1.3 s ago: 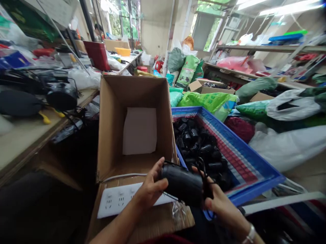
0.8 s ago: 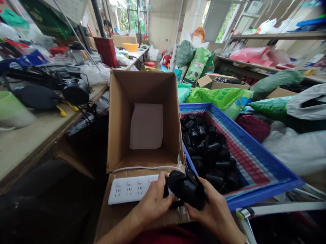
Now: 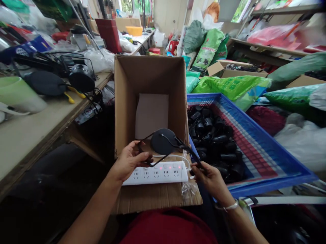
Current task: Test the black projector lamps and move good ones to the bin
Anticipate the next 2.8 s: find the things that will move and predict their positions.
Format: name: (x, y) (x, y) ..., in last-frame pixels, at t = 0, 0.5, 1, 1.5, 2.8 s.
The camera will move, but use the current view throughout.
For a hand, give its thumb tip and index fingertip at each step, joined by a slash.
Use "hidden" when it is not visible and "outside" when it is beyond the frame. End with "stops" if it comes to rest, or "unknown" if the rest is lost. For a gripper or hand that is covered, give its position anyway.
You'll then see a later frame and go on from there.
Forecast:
black projector lamp with cord: (165, 142) (161, 143) (160, 144) (160, 144) (164, 149)
left hand: (152, 154)/(144, 145) (150, 154)/(143, 148) (149, 151)/(143, 144) (147, 150)/(140, 143) (153, 159)/(150, 152)
right hand: (192, 168)/(191, 169) (174, 166)/(178, 167) (174, 172)/(175, 173) (173, 173)/(173, 168) (173, 174)/(173, 169)

